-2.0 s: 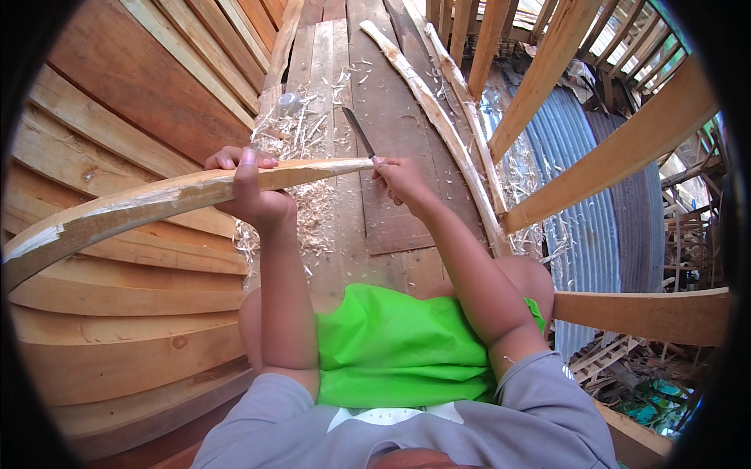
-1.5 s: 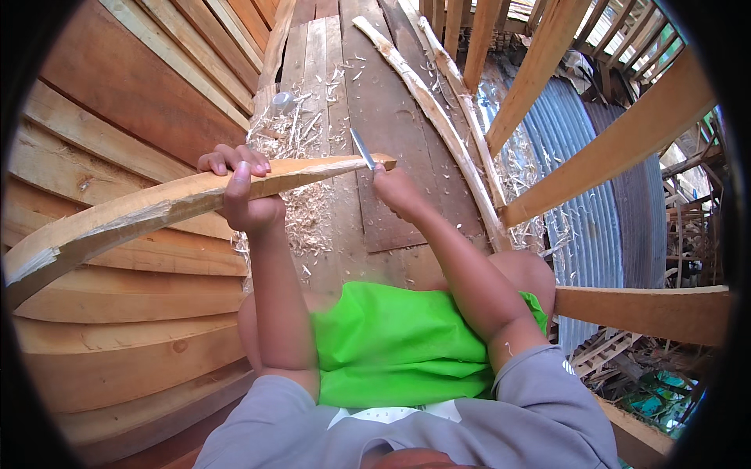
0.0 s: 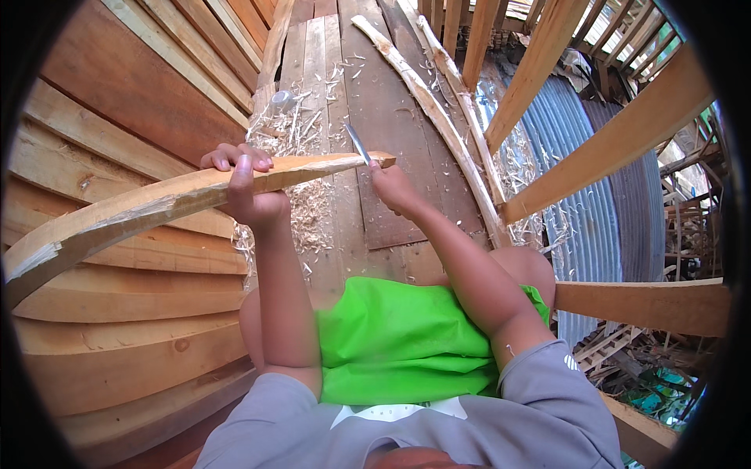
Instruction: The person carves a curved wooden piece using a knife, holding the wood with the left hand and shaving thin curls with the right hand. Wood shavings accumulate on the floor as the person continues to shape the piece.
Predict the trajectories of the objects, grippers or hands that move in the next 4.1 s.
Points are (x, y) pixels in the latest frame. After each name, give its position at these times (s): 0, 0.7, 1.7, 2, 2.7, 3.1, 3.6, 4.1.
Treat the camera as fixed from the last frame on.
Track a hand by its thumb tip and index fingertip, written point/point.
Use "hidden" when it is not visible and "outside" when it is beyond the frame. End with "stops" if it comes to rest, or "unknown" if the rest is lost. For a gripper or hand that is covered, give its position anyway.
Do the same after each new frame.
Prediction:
carving knife: (364, 154) (356, 155) (355, 157) (364, 157) (366, 159) (333, 156) (368, 156) (347, 155)
right hand: (367, 164)/(373, 191) (368, 166)/(374, 194) (366, 168)/(367, 194) (370, 170)/(369, 196) (363, 166)/(365, 196) (348, 167)/(356, 199) (368, 162)/(373, 189) (360, 168)/(367, 192)

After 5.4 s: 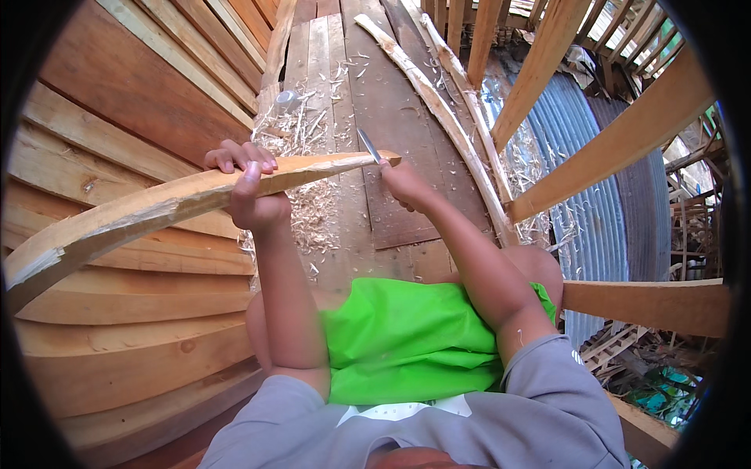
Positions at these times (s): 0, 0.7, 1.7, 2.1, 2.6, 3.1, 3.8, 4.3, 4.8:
carving knife: (374, 154) (358, 151) (340, 166) (336, 167) (369, 158) (369, 160) (375, 156) (375, 162) (364, 160)
right hand: (372, 162)/(381, 190) (368, 166)/(374, 186) (377, 161)/(380, 190) (373, 164)/(373, 189) (391, 158)/(389, 180) (388, 161)/(389, 185) (388, 160)/(390, 182) (393, 162)/(394, 183) (383, 162)/(386, 185)

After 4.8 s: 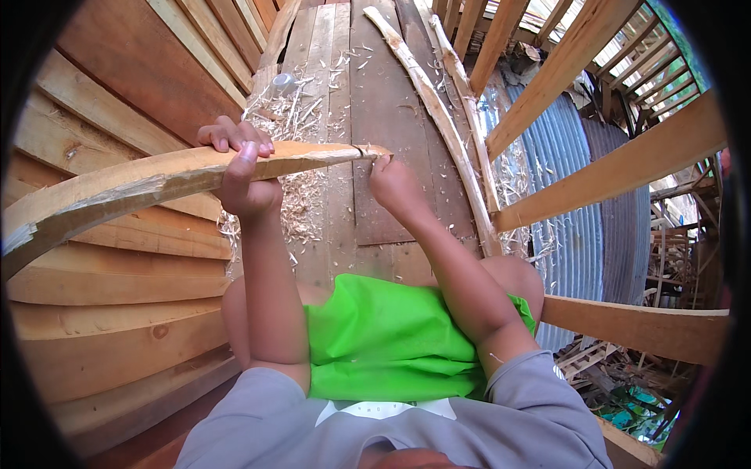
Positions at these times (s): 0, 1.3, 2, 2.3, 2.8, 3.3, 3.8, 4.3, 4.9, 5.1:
carving knife: (360, 152) (352, 155) (359, 153) (347, 146) (359, 141) (364, 152) (341, 147) (373, 147) (363, 152) (380, 158)
left hand: (247, 152)/(221, 148) (248, 150)/(223, 146) (250, 148)/(224, 145) (248, 148)/(224, 146) (256, 145)/(229, 143) (251, 143)/(225, 143) (254, 145)/(226, 143) (260, 137)/(232, 134) (256, 145)/(229, 143) (260, 141)/(232, 140)
right hand: (380, 157)/(378, 181) (361, 164)/(367, 181) (368, 167)/(372, 186) (363, 164)/(366, 181) (369, 158)/(373, 180) (369, 164)/(379, 182) (367, 162)/(377, 184) (382, 164)/(388, 181) (377, 168)/(387, 182) (386, 169)/(398, 185)

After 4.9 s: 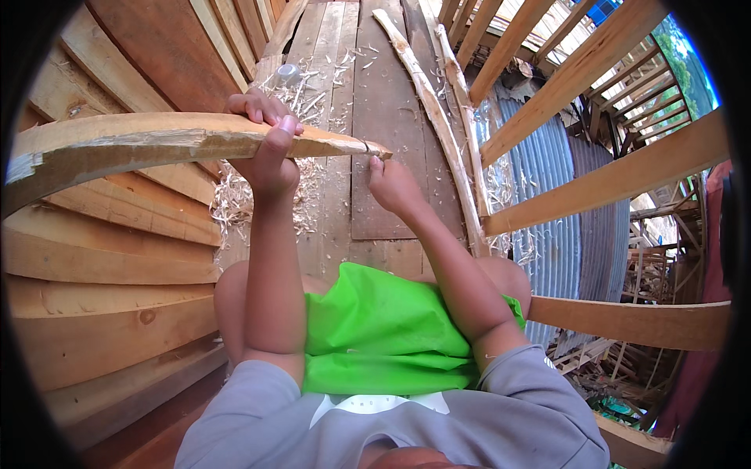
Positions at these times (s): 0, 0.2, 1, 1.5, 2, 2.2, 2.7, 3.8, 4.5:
curved wooden piece: (223, 136) (224, 134) (241, 113) (242, 109) (240, 111) (238, 113) (243, 117) (238, 117) (249, 107)
carving knife: (367, 148) (382, 155) (418, 180) (431, 180) (423, 181) (417, 181) (417, 181) (389, 175) (392, 197)
left hand: (289, 120)/(260, 115) (294, 117)/(264, 112) (337, 98)/(296, 96) (335, 99)/(295, 95) (337, 101)/(297, 100) (335, 102)/(295, 102) (335, 102)/(295, 101) (328, 103)/(293, 99) (341, 101)/(303, 99)
right hand: (380, 164)/(387, 180) (388, 166)/(396, 183) (420, 206)/(424, 202) (425, 198)/(428, 197) (420, 199)/(420, 199) (403, 200)/(404, 201) (398, 200)/(397, 203) (377, 202)/(380, 200) (377, 222)/(379, 218)

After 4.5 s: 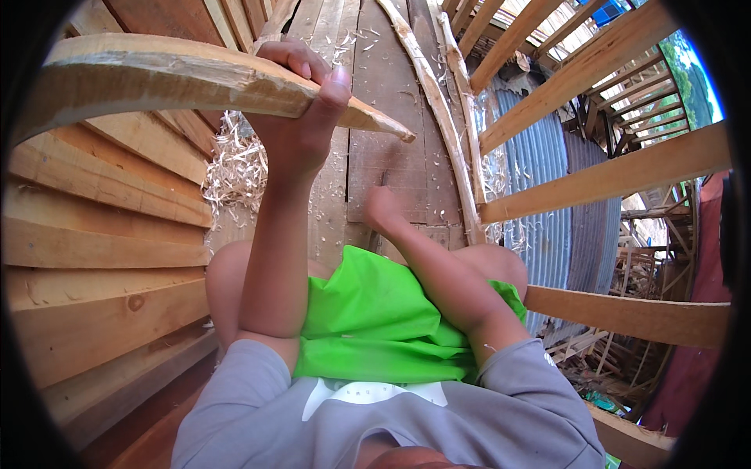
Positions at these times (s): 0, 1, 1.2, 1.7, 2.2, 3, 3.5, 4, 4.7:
carving knife: (383, 181) (343, 184) (348, 197) (351, 224) (362, 208) (366, 200) (361, 157) (366, 208) (346, 183)
right hand: (366, 205)/(369, 201) (364, 193)/(358, 188) (370, 201)/(362, 192) (375, 213)/(367, 208) (384, 194)/(378, 184) (384, 183)/(382, 180) (385, 163)/(385, 157) (387, 192)/(383, 183) (374, 183)/(371, 175)

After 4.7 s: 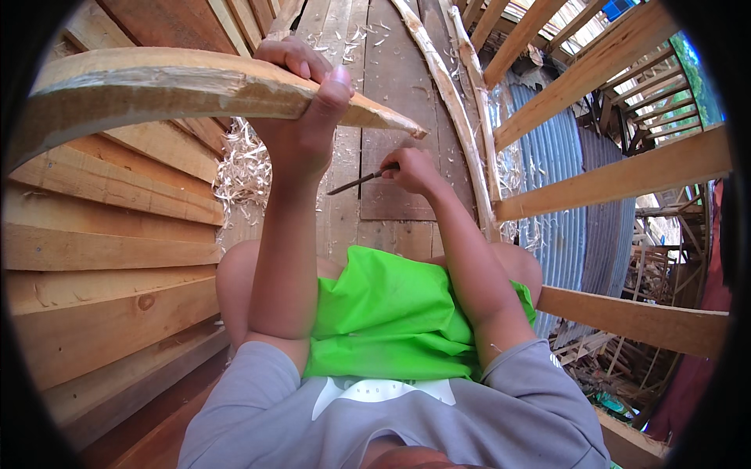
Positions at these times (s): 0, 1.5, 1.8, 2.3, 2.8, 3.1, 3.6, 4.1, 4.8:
curved wooden piece: (244, 87) (243, 85) (252, 68) (257, 73) (257, 71) (245, 78) stops
carving knife: (363, 179) (390, 153) (421, 145) (408, 150) (383, 161) (405, 150) (411, 158) (393, 155) (402, 146)
left hand: (348, 75)/(303, 68) (348, 70)/(305, 67) (381, 65)/(321, 58) (386, 69)/(324, 59) (378, 66)/(323, 60) (363, 66)/(308, 64) stops
right hand: (391, 180)/(388, 171) (407, 167)/(417, 172) (415, 176)/(428, 153) (402, 175)/(409, 168) (382, 189)/(384, 187) (385, 179)/(390, 183) (389, 180)/(392, 183) (382, 175)/(388, 170) (393, 153)/(404, 138)

